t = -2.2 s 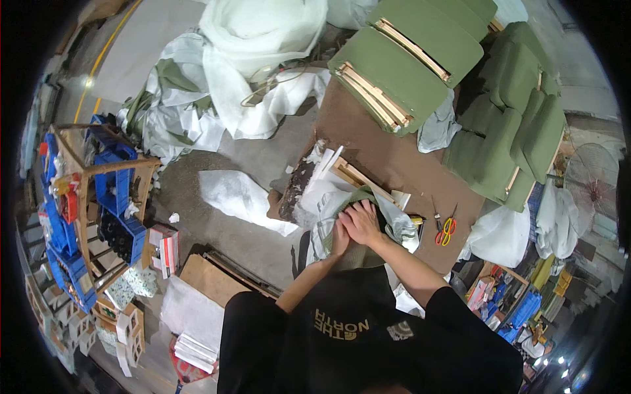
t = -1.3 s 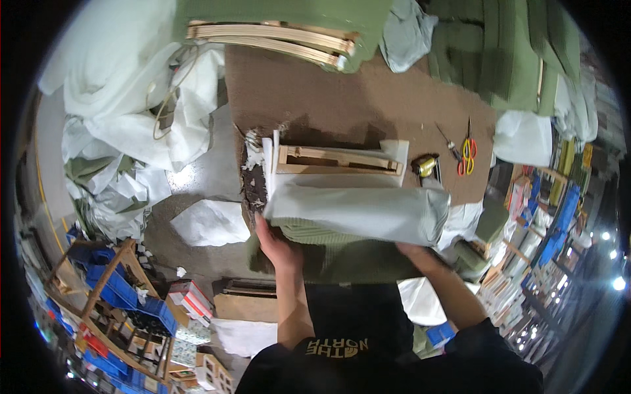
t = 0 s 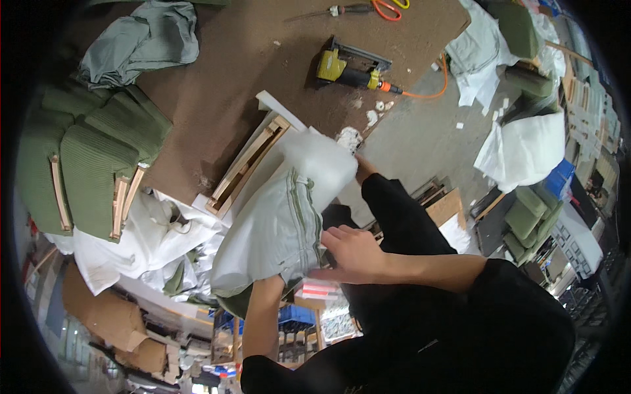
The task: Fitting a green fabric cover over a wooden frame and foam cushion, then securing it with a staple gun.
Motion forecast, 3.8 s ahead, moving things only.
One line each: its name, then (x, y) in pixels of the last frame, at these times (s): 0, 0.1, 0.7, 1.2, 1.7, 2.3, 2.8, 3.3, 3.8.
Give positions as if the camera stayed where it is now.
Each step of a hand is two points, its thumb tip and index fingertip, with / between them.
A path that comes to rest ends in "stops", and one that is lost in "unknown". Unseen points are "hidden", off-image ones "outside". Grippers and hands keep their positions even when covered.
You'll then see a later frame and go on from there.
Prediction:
green ribbed fabric cover: (268, 236) (273, 231) (282, 249) (291, 230) (285, 236) (288, 217) (261, 249) (310, 216) (300, 209)
foam-padded wooden frame: (311, 172) (318, 167) (297, 180) (289, 202) (290, 203) (291, 188) (278, 200) (303, 210) (296, 206)
left hand: (303, 232)/(290, 208) (301, 232)/(289, 209) (306, 219)/(296, 198) (326, 182)/(314, 163) (322, 198)/(312, 179) (336, 211)/(328, 190) (329, 195)/(313, 178) (330, 138)/(320, 147) (316, 136)/(305, 144)
right hand: (318, 269)/(325, 239) (310, 274)/(316, 252) (328, 182)/(331, 178) (327, 127)/(316, 127) (341, 296)/(355, 215) (359, 172)/(346, 172) (340, 154)/(335, 162) (351, 140)/(338, 154) (333, 147)/(326, 157)

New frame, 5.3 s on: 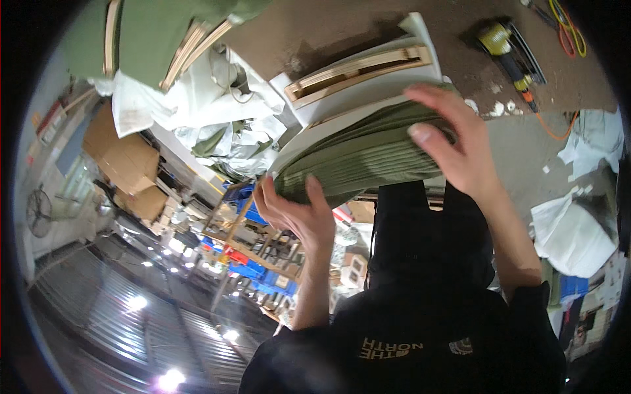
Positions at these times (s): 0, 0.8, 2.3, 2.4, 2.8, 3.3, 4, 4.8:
green ribbed fabric cover: (360, 153) (300, 189) (300, 183) (303, 183) (322, 186) (342, 168) (330, 163) (299, 163)
foam-padded wooden frame: (355, 138) (290, 171) (299, 175) (302, 172) (319, 175) (342, 168) (330, 163) (299, 163)
left hand: (307, 178)/(265, 178) (301, 186)/(301, 186) (281, 151)/(295, 154) (288, 156)/(302, 158) (304, 146)/(323, 154) (303, 125)/(323, 128) (293, 142)/(302, 141) (285, 158)/(301, 140)
right hand: (415, 129)/(417, 94) (300, 172)/(283, 174) (279, 146)/(293, 145) (287, 152)/(300, 149) (294, 160)/(302, 154) (303, 138)/(315, 135) (311, 114)/(317, 106) (317, 177)/(283, 150)

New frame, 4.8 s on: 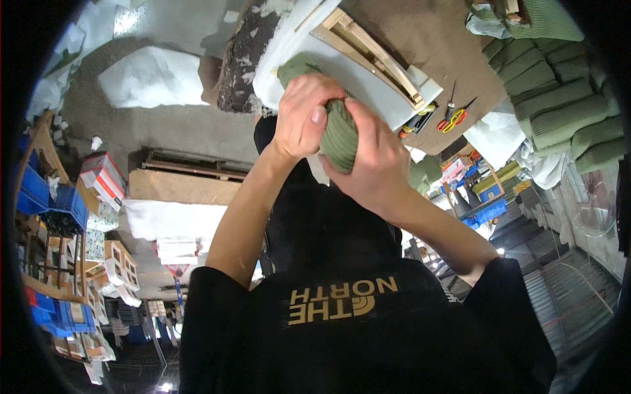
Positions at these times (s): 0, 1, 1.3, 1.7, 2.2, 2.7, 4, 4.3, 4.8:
green ribbed fabric cover: (337, 128) (324, 109) (309, 110) (337, 124) (355, 127) (363, 109) (388, 157) (404, 166) (376, 144)
foam-padded wooden frame: (337, 128) (324, 109) (309, 110) (337, 124) (355, 127) (363, 109) (390, 154) (405, 165) (376, 144)
left hand: (325, 109)/(339, 95) (272, 90)/(298, 85) (257, 77)/(285, 73) (261, 57)/(277, 77) (262, 50)/(279, 71) (263, 43)/(275, 52) (370, 144)/(352, 124) (401, 163)/(400, 143) (368, 178)/(404, 148)
right hand: (332, 153)/(349, 102) (342, 150)/(347, 123) (324, 151)/(330, 133) (337, 98)/(344, 92) (258, 50)/(271, 45) (261, 30)/(270, 27) (409, 179)/(404, 162) (421, 184)/(404, 156) (365, 139)/(359, 128)

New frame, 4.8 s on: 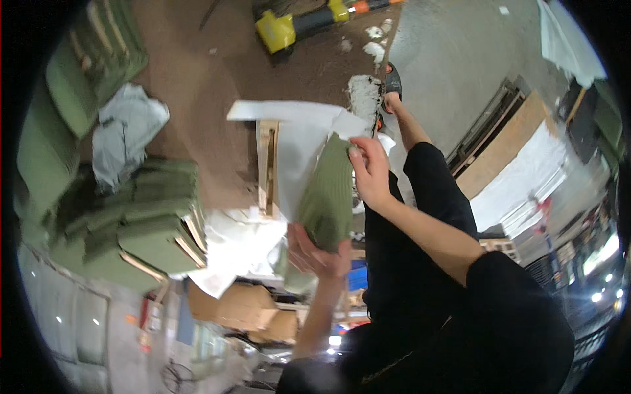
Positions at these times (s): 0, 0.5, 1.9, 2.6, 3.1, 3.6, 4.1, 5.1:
green ribbed fabric cover: (325, 195) (329, 176) (335, 214) (349, 206) (326, 174) (301, 193) (322, 180) (331, 226)
foam-padded wooden frame: (325, 195) (329, 176) (335, 214) (349, 206) (326, 174) (301, 193) (322, 180) (321, 219)
left hand: (344, 235)/(293, 226) (343, 202)/(333, 182) (321, 133)/(326, 152) (324, 115)/(322, 133) (338, 225)/(331, 195) (281, 187)/(255, 167) (360, 180)/(357, 164) (381, 233)/(349, 224)
right hand: (350, 154)/(346, 147) (366, 131)/(356, 133) (315, 113)/(323, 114) (322, 97)/(323, 95) (342, 152)/(348, 149) (340, 147)/(340, 144) (378, 111)/(378, 113) (371, 213)/(368, 174)

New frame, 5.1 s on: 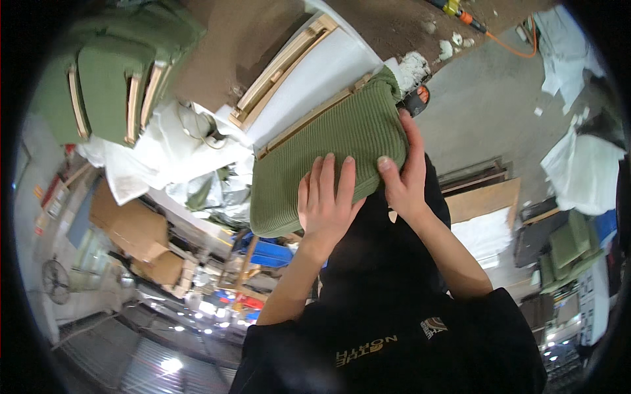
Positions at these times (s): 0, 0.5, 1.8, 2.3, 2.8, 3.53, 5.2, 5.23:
green ribbed fabric cover: (320, 153) (348, 174) (255, 112) (253, 111) (273, 113) (252, 125) stops
foam-padded wooden frame: (315, 138) (337, 148) (281, 139) (277, 134) (293, 137) (249, 164) (258, 159) (258, 158)
small white foam scrap: hidden hidden (397, 65) (401, 111) hidden hidden hidden hidden
left hand: (359, 194)/(344, 160) (280, 205)/(283, 200) (214, 179)/(220, 177) (214, 174)/(221, 174) (232, 180)/(230, 171) (321, 96)/(307, 82) (341, 78)/(328, 73) (341, 78)/(329, 73)
right hand: (380, 158)/(399, 121) (433, 138)/(431, 130) (388, 71)/(399, 46) (402, 116)/(411, 76) (403, 66)/(436, 76) (371, 92)/(396, 80) unknown

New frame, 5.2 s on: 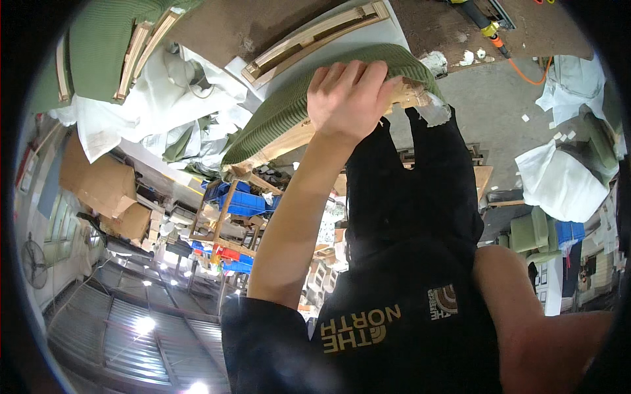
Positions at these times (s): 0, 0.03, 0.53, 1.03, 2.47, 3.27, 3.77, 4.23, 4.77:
green ribbed fabric cover: (294, 103) (294, 103) (278, 121) (290, 105) (317, 87) (290, 105) (280, 111) (291, 107) (324, 80)
foam-padded wooden frame: (294, 136) (294, 135) (284, 152) (291, 138) (300, 140) (293, 127) (283, 132) (290, 130) (289, 127)
left hand: (390, 79)/(379, 70) (390, 79)/(380, 70) (398, 76)/(389, 66) (381, 72)/(375, 63) (391, 92)/(382, 78) (395, 68)/(381, 65) (374, 61)/(362, 59) (376, 107)/(409, 82) (376, 100)/(413, 95)

